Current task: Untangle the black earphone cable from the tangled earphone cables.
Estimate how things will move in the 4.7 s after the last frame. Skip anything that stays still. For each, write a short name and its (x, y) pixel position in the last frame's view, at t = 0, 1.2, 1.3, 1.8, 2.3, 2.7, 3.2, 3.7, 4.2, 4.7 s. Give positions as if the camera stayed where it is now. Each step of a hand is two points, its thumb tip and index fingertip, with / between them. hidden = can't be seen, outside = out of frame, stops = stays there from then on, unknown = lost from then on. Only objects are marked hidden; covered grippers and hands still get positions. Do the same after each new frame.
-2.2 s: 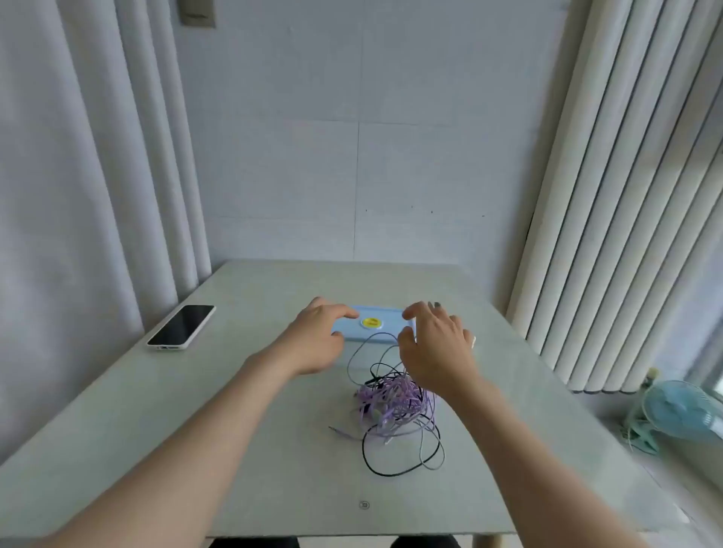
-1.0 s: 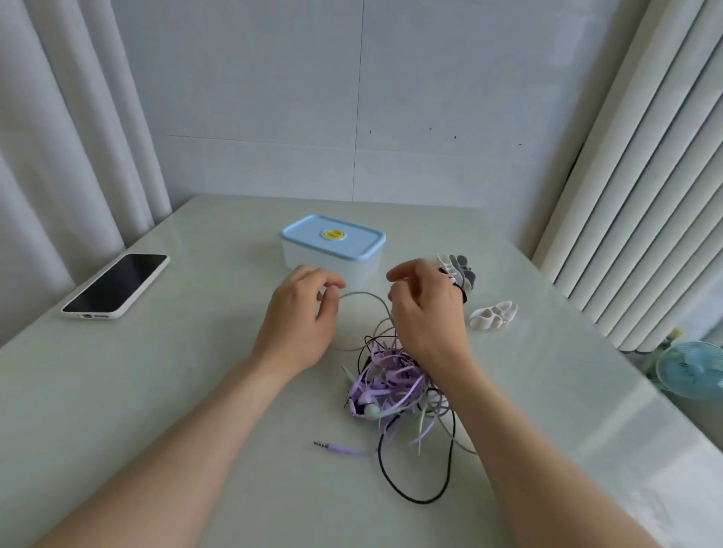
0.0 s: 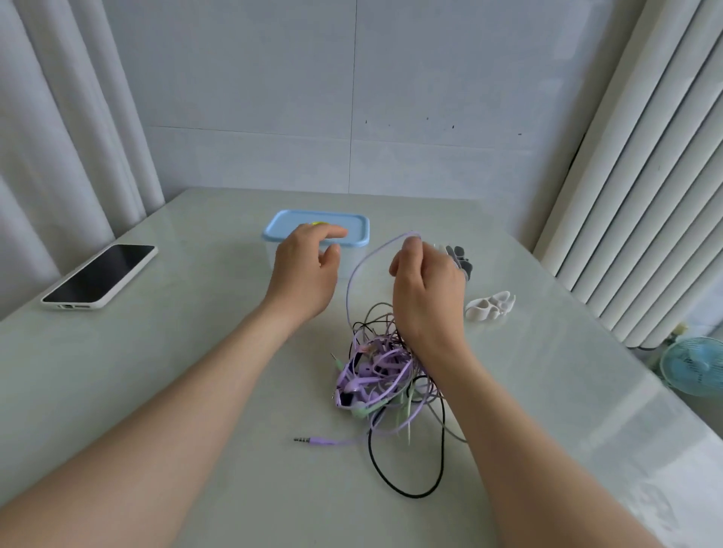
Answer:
tangled bundle of purple and green earphones: (377, 371) (309, 299) (309, 303) (296, 298) (293, 310) (313, 314) (330, 322) (329, 326) stops
black earphone cable: (404, 458) (337, 357) (340, 361) (326, 356) (318, 358) (343, 358) (339, 383) (341, 388) stops
left hand: (331, 246)/(344, 234) (286, 261)/(298, 262) (288, 263)/(299, 266) (281, 270)/(300, 269) (290, 271)/(311, 280) (288, 268)/(318, 263) (295, 293)/(320, 249) (321, 286)/(323, 258) (321, 278)/(289, 260) (326, 276)/(302, 246)
right hand: (419, 239)/(404, 278) (351, 272)/(346, 287) (325, 284)/(334, 294) (370, 299)/(361, 286) (356, 299)/(330, 293) (357, 302)/(333, 310) (371, 292)/(349, 287) (358, 289)/(347, 287) (366, 285)/(365, 299) (357, 290)/(354, 297)

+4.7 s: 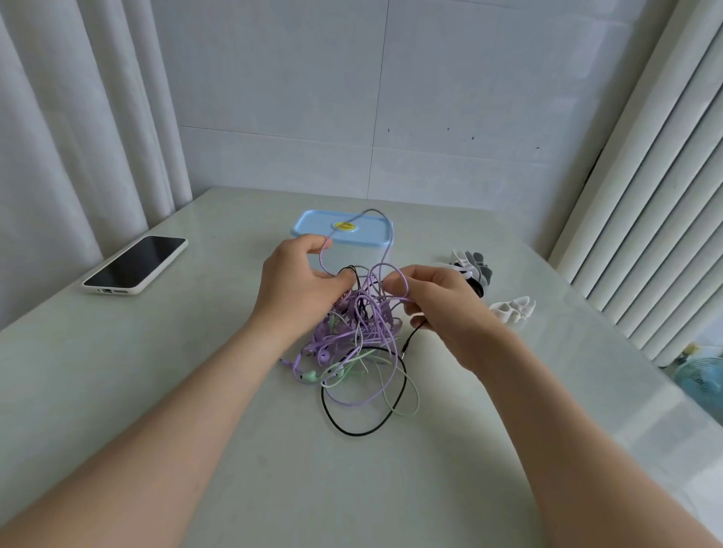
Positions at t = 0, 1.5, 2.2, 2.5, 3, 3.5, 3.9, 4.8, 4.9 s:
tangled bundle of purple and green earphones: (356, 324) (391, 320) (388, 295) (379, 273) (377, 278) (384, 297) (377, 297) (379, 293) (383, 294)
black earphone cable: (366, 382) (363, 372) (366, 353) (365, 314) (362, 312) (365, 314) (353, 262) (369, 277) (357, 273)
left hand: (356, 271)/(334, 243) (393, 342)/(376, 323) (381, 303)/(382, 292) (377, 275)/(374, 267) (343, 248)/(338, 252) (383, 279)/(371, 285) (300, 219)/(303, 228) (334, 253)/(332, 261) (316, 242)/(313, 253)
right hand: (387, 286)/(383, 293) (402, 255)/(397, 297) (401, 279)/(386, 285) (396, 267)/(380, 267) (397, 265)/(386, 283) (398, 268)/(411, 301) (413, 273)/(421, 299) (410, 263)/(409, 282) (419, 265)/(413, 281)

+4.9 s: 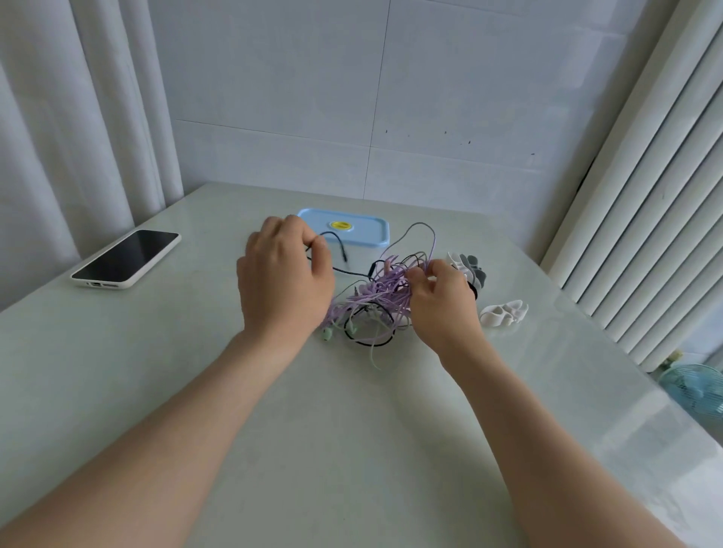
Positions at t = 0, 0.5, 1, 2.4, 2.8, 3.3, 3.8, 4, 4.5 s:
tangled bundle of purple and green earphones: (378, 294) (389, 313) (408, 311) (358, 291) (352, 295) (331, 279) (314, 267) (332, 275) (340, 286)
black earphone cable: (352, 272) (358, 302) (403, 302) (371, 252) (390, 245) (397, 281) (393, 259) (404, 281) (380, 348)
left hand: (312, 241)/(309, 251) (321, 272)/(343, 277) (386, 297)/(400, 304) (361, 265)/(354, 279) (335, 266)/(332, 283) (284, 273)/(292, 253) (264, 266)/(270, 243) (290, 261)/(302, 249) (304, 257)/(324, 260)
right hand: (415, 266)/(408, 282) (402, 263)/(402, 286) (419, 277)/(401, 291) (393, 262)/(377, 263) (424, 242)/(405, 251) (432, 245)/(423, 227) (472, 313)/(448, 263) (457, 300)/(451, 287) (366, 286)/(361, 282)

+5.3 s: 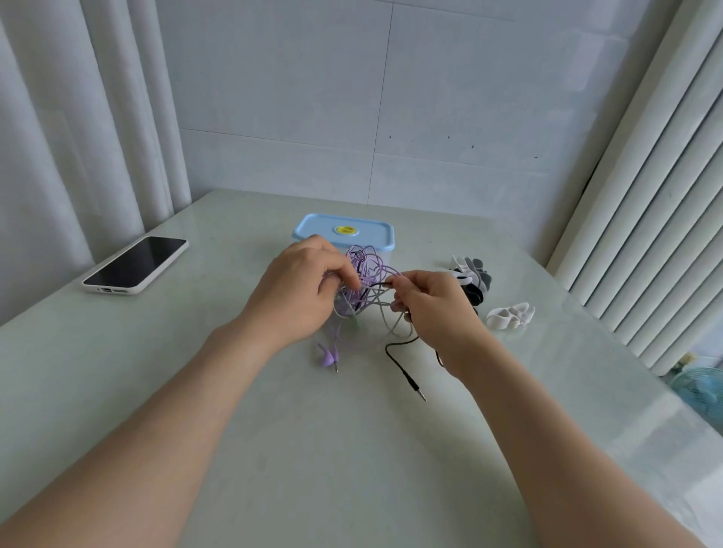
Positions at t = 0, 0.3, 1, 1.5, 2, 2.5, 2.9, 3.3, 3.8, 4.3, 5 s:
tangled bundle of purple and green earphones: (361, 282) (361, 280) (362, 285) (357, 291) (357, 291) (346, 292) (345, 285) (341, 284) (347, 287) (344, 289) (350, 300)
black earphone cable: (395, 343) (394, 342) (394, 345) (363, 269) (369, 260) (400, 243) (403, 248) (392, 272) (414, 233) (416, 235) (383, 317)
left hand: (334, 278)/(360, 286) (360, 303)/(357, 285) (383, 292)/(375, 287) (294, 227)/(296, 228) (371, 260)/(346, 244) (357, 267)/(329, 253) (336, 279)/(319, 254) (328, 288)/(317, 256) (330, 288)/(333, 243) (326, 295)/(335, 243) (339, 301)/(388, 243)
right hand: (394, 277)/(383, 287) (401, 274)/(387, 283) (389, 274)/(377, 286) (418, 303)/(402, 264) (400, 290)/(380, 281) (420, 267)/(413, 265) (422, 237)/(425, 267) (391, 282)/(382, 295) (456, 217)/(443, 237) (458, 214)/(452, 259) (394, 285)/(377, 267)

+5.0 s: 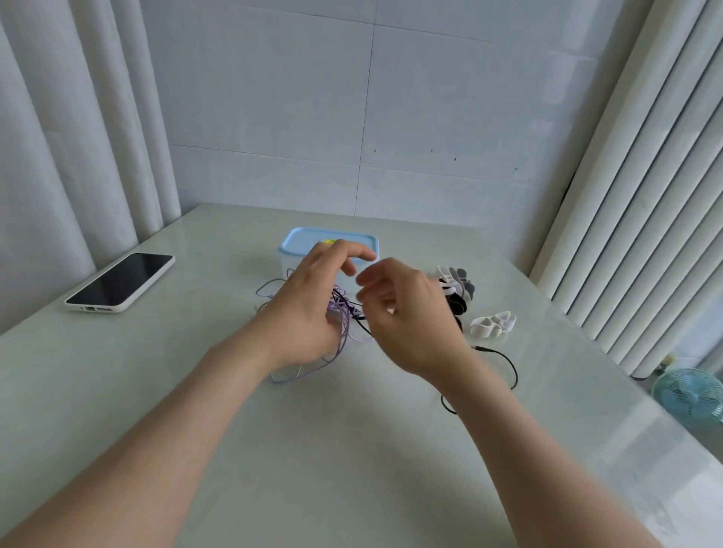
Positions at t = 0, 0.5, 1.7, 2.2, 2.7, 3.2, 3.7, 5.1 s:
tangled bundle of purple and green earphones: (333, 314) (339, 312) (343, 316) (356, 304) (367, 293) (363, 302) stops
black earphone cable: (367, 330) (369, 284) (369, 318) (444, 396) (425, 352) (425, 354) (429, 363) (432, 360)
left hand: (324, 315)/(371, 258) (329, 299)/(340, 265) (351, 309)/(340, 299) (329, 283)/(332, 277) (370, 315)/(348, 295) (334, 271)/(310, 307) (351, 279)/(333, 301) (333, 285)/(324, 255)
right hand: (377, 298)/(360, 281) (392, 279)/(378, 288) (340, 337)/(355, 326) (388, 283)/(403, 309) (408, 274)/(398, 294) (395, 285)/(398, 297) (394, 306)/(390, 310) (411, 286)/(404, 302)

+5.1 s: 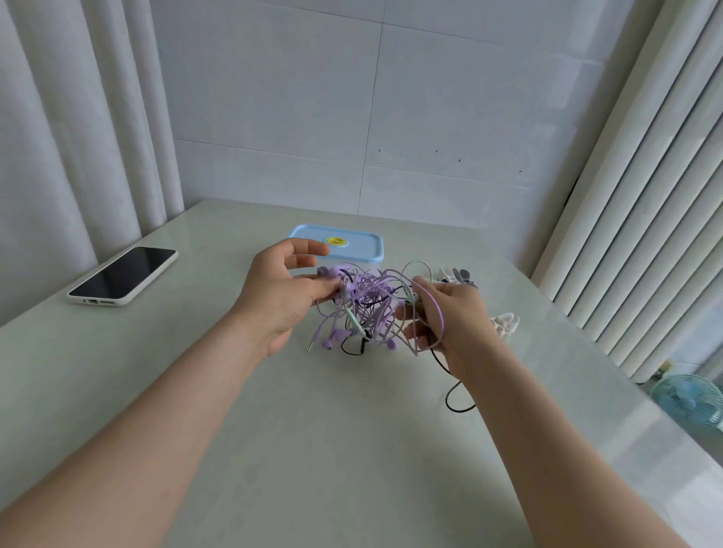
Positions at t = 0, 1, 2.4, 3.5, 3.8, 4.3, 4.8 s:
tangled bundle of purple and green earphones: (367, 305) (355, 314) (365, 319) (368, 313) (369, 324) (357, 319) (369, 330)
black earphone cable: (436, 359) (361, 290) (365, 293) (365, 354) (359, 356) (353, 265) (361, 311)
left hand: (338, 283)/(330, 253) (353, 272)/(343, 254) (364, 296)/(364, 292) (390, 302)/(357, 313) (380, 287)/(361, 309) (324, 214)/(322, 247) (361, 315)/(362, 309)
right hand: (416, 285)/(408, 301) (350, 289)/(359, 287) (370, 298)/(369, 289) (373, 340)/(370, 297) (379, 305)/(373, 292) (384, 296)/(377, 288) (379, 299)/(373, 292)

